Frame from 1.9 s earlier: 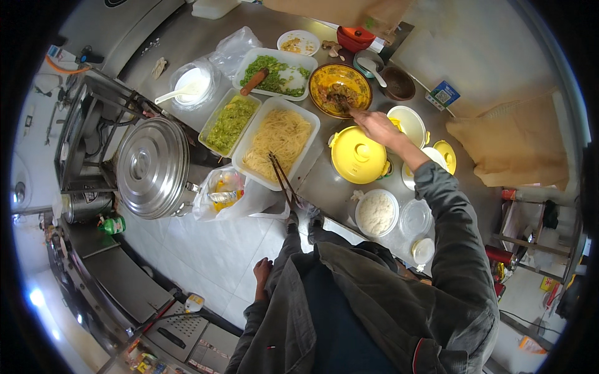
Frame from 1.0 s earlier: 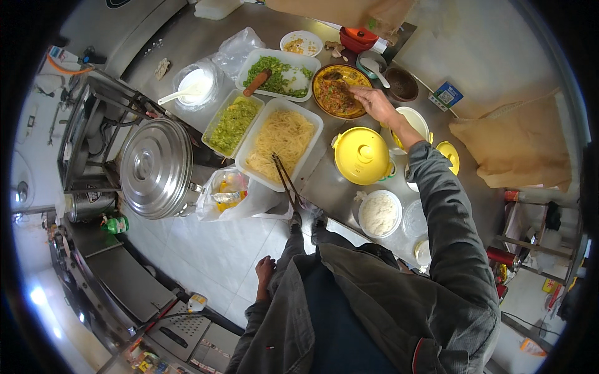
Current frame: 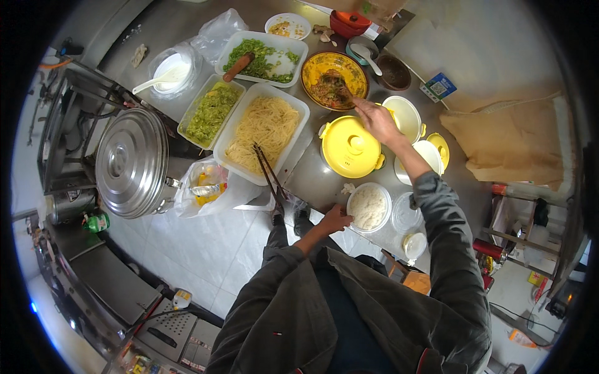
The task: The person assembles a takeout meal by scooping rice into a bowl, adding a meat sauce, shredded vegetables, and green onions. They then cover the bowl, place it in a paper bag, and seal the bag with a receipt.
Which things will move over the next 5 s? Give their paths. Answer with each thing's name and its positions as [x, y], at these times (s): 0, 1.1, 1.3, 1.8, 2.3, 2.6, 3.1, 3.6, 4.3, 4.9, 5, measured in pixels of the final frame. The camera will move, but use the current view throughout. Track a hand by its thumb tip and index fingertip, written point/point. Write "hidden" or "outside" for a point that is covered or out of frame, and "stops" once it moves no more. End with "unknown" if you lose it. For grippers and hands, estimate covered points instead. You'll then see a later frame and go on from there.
metal ladle: [348, 95] [352, 77] [343, 89] [326, 59] [286, 67] [288, 64] [336, 63] [336, 95] [353, 79] [345, 86] [349, 83]
white takeout bowl of rice: [369, 208] [337, 215] [325, 215] [289, 210] [240, 231] [234, 223] [235, 209] [245, 214] [247, 227] [252, 222] [252, 227]
left hand: [353, 217]/[346, 211] [320, 226]/[325, 209] [306, 231]/[312, 209] [275, 237]/[278, 211] [241, 261]/[237, 230] [237, 252]/[235, 221] [231, 237]/[230, 206] [235, 243]/[236, 212] [235, 254]/[238, 220] stops
right hand: [358, 108]/[355, 99] [359, 90]/[357, 82] [357, 98]/[352, 91] [342, 69]/[339, 65] [289, 61]/[288, 66] [307, 56]/[303, 60] [357, 66]/[352, 64] [350, 108]/[346, 98] [359, 90]/[358, 82] [355, 105]/[347, 95] [360, 96]/[358, 88]

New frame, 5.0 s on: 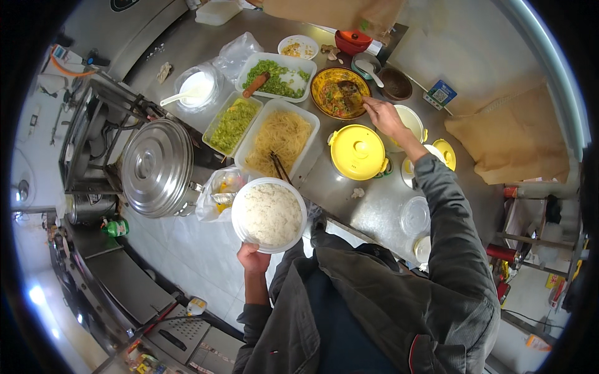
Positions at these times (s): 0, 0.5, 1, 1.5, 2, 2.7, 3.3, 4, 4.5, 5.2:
metal ladle: [358, 96] [353, 90] [351, 108] [360, 99] [351, 97] [359, 100] [367, 93] [347, 101] [367, 84] [354, 102]
white takeout bowl of rice: [269, 215] [268, 215] [272, 212] [269, 215] [268, 211] [278, 145] [300, 117] [317, 110] [310, 109] [254, 161]
left hand: [253, 246]/[258, 218] [251, 243]/[257, 216] [253, 241]/[260, 214] [254, 245]/[258, 217] [255, 241]/[259, 214] [266, 171]/[270, 153] [290, 133]/[296, 121] [298, 126]/[307, 114] [290, 130]/[297, 114] [241, 190]/[242, 166]
right hand: [367, 107]/[366, 100] [361, 102]/[357, 94] [361, 114]/[358, 107] [369, 107]/[365, 102] [373, 94]/[368, 95] [378, 93]/[372, 96] [403, 94]/[395, 94] [380, 136]/[374, 123] [410, 102]/[397, 96] [365, 108]/[361, 100]

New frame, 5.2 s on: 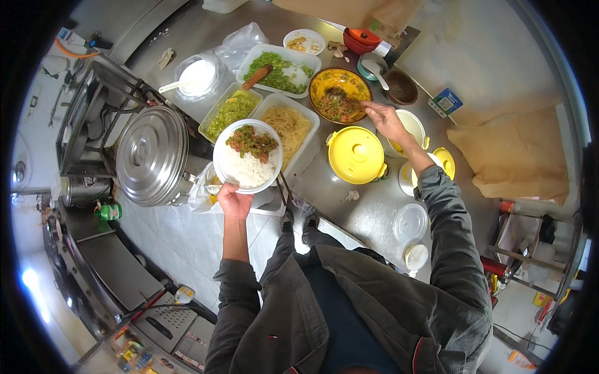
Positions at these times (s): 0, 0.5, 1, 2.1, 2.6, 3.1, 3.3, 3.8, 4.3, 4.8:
metal ladle: [356, 103] [346, 104] [345, 105] [351, 126] [351, 138] [347, 135] [348, 126] [344, 133] [352, 124] [364, 97]
white takeout bowl of rice: [248, 156] [246, 171] [251, 158] [309, 110] [301, 110] [298, 117] [302, 119] [301, 122] [300, 125] [260, 143]
left hand: [233, 186]/[237, 161] [233, 204]/[237, 176] [237, 189]/[240, 164] [293, 124]/[303, 110] [284, 128]/[295, 115] [278, 135]/[289, 121] [279, 139]/[290, 124] [279, 141]/[288, 127] [278, 142]/[285, 127] [238, 171]/[246, 148]
right hand: [367, 110]/[364, 102] [365, 103]/[360, 104] [369, 109]/[362, 106] [379, 156]/[374, 140] [383, 183]/[374, 167] [379, 179]/[368, 167] [371, 168]/[364, 154] [377, 175]/[362, 162] [380, 169]/[373, 156] [367, 101]/[367, 98]

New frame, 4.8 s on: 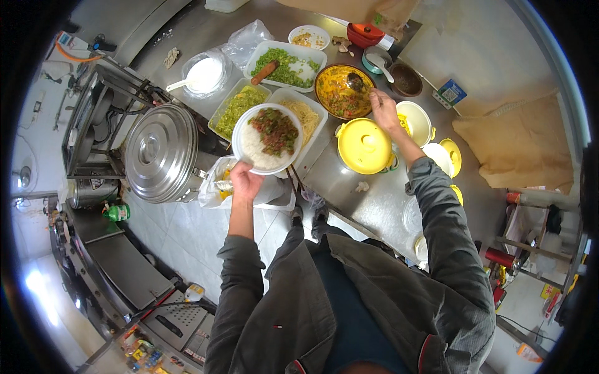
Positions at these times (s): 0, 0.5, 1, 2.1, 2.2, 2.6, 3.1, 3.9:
white takeout bowl of rice: [267, 138] [261, 166] [264, 163] [271, 161] [271, 161] [271, 159] [275, 158] [278, 157]
left hand: [247, 166]/[253, 144] [244, 194]/[249, 169] [247, 191]/[254, 166] [253, 189]/[261, 165] [252, 189]/[260, 166] [253, 187]/[260, 163] [256, 186]/[264, 162] [258, 184]/[266, 160]
right hand: [369, 93]/[369, 90] [366, 102]/[366, 99] [389, 95]/[381, 98] [370, 99]/[369, 95] [373, 97]/[370, 96] [384, 90]/[378, 94] [389, 93]/[382, 95] [399, 106]/[390, 101]

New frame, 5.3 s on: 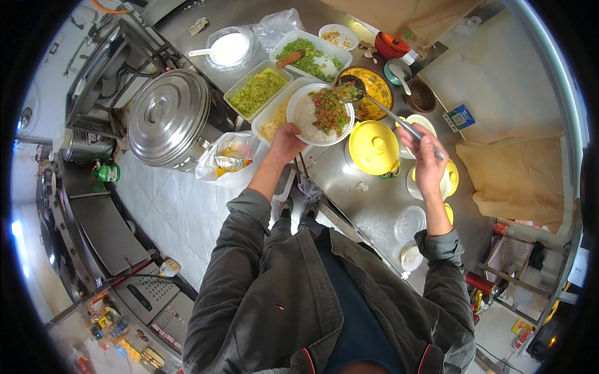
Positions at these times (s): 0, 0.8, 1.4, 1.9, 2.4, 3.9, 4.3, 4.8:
metal ladle: [382, 108] [350, 131] [375, 114] [390, 114] stops
white takeout bowl of rice: [320, 115] [320, 120] [318, 118] [281, 141] [220, 158] [244, 141] [254, 141] [261, 140]
pair of long dark chopsticks: [301, 168] [301, 168] [301, 168] [301, 168] [301, 168] [312, 156] [318, 155] [274, 164]
left hand: [298, 129]/[308, 118] [296, 135]/[307, 121] [297, 138]/[306, 122] [245, 148]/[269, 134] [192, 165]/[209, 151] [222, 135]/[239, 131] [225, 132]/[248, 129] [226, 134]/[257, 130]
right hand: [425, 136]/[412, 127] [375, 168]/[369, 153] [410, 154]/[402, 138] [416, 119]/[407, 118] [326, 178]/[329, 159] [332, 156]/[324, 153] [343, 157]/[333, 153] [302, 162]/[296, 158]

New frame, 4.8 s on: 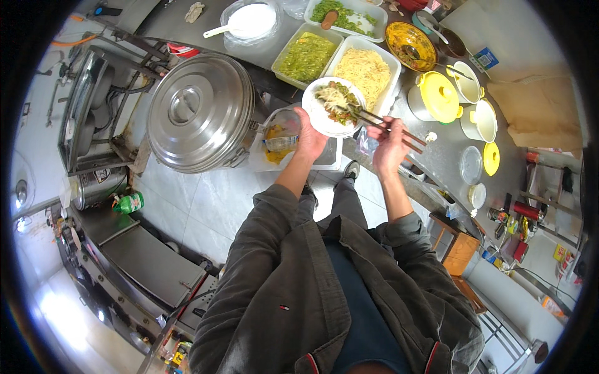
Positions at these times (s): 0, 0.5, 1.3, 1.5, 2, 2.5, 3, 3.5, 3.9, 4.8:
pair of long dark chopsticks: [386, 127] [373, 133] [403, 124] [398, 114] [398, 111] [392, 107] [403, 109] [390, 118] [375, 127] [372, 132]
right hand: [400, 120]/[387, 118] [387, 129]/[372, 125] [421, 128]/[408, 123] [408, 110]/[401, 107] [412, 110]/[401, 108] [404, 104]/[394, 104] [421, 111]/[411, 110] [411, 117]/[395, 115] [389, 119]/[375, 120] [386, 127]/[374, 125]

